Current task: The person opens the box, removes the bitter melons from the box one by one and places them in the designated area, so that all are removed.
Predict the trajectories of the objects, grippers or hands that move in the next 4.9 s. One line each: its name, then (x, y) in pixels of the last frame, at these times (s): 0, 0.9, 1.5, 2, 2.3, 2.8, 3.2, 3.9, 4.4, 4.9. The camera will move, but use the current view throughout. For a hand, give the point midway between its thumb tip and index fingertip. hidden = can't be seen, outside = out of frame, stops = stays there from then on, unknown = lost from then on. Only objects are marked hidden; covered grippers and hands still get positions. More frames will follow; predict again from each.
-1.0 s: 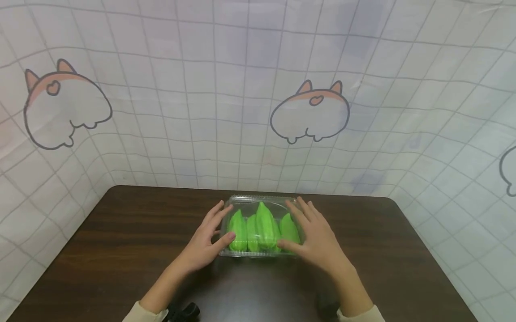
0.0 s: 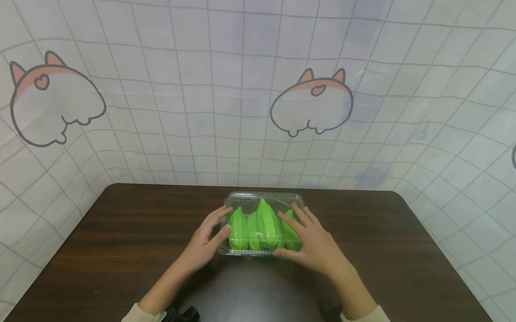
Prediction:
left hand: (231, 217) (221, 213) (224, 216) (224, 216) (224, 216) (224, 217) (223, 216) (224, 216) (224, 216) (233, 226)

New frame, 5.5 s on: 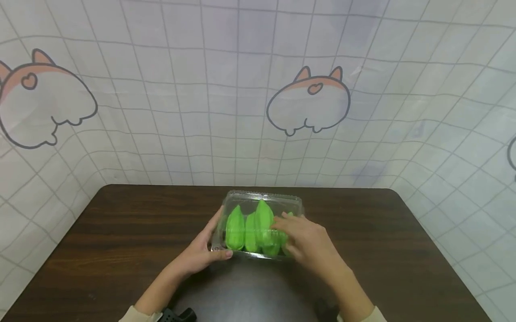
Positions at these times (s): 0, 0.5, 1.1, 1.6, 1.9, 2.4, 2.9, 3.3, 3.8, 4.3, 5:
clear plastic clamshell box: (261, 225) (265, 229) (263, 235) (264, 238) (264, 237) (263, 236) (264, 234) (264, 233) (264, 232) (264, 234) (265, 237)
left hand: (228, 225) (227, 224) (226, 230) (226, 232) (225, 232) (226, 234) stops
right hand: (281, 227) (288, 222) (290, 218) (305, 205) (310, 200) (312, 194) (309, 186) (306, 180) (304, 179) (303, 178) (301, 186)

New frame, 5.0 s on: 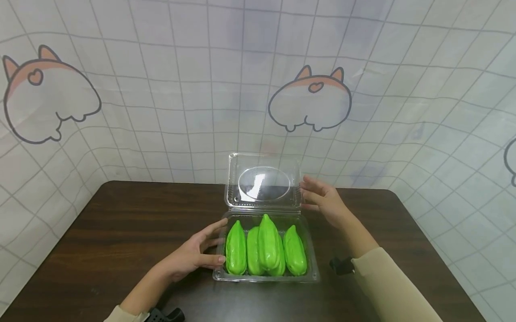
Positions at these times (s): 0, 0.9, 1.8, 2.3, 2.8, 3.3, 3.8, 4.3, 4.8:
right hand: (302, 185) (298, 198) (297, 200) (299, 199) (303, 199) (305, 200) (299, 204) (280, 218) (264, 230)

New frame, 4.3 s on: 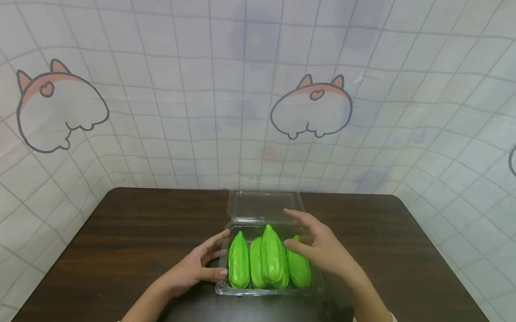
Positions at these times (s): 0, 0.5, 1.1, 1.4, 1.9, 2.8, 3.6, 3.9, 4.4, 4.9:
green bitter melon: (272, 254) (272, 254) (273, 254) (273, 253) (275, 251) (295, 233) (308, 225) (313, 223) (316, 221) (320, 212)
right hand: (282, 223) (267, 235) (261, 246) (261, 248) (265, 247) (285, 229) (299, 218) (303, 216) (308, 213) (311, 205)

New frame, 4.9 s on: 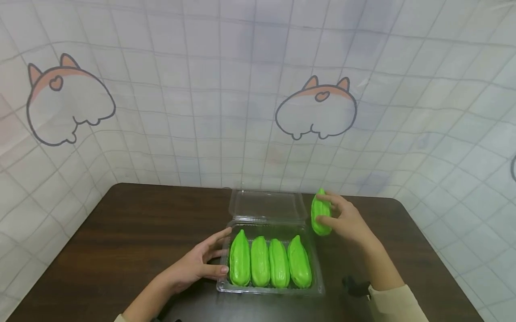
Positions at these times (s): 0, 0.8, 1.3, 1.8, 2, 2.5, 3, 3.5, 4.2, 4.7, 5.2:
right hand: (313, 206) (314, 200) (314, 200) (313, 201) (313, 201) (312, 200) (315, 198) (317, 194) (304, 206) (280, 226) (268, 242)

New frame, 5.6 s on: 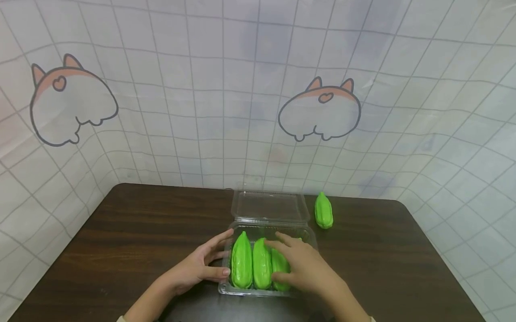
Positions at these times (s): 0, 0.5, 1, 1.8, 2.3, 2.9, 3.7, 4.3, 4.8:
green bitter melon: (281, 266) (280, 266) (280, 261) (283, 253) (288, 248) (298, 241) (318, 229) (328, 222) (339, 218)
right hand: (266, 256) (264, 259) (266, 251) (269, 244) (275, 241) (286, 233) (304, 222) (316, 216) (326, 213)

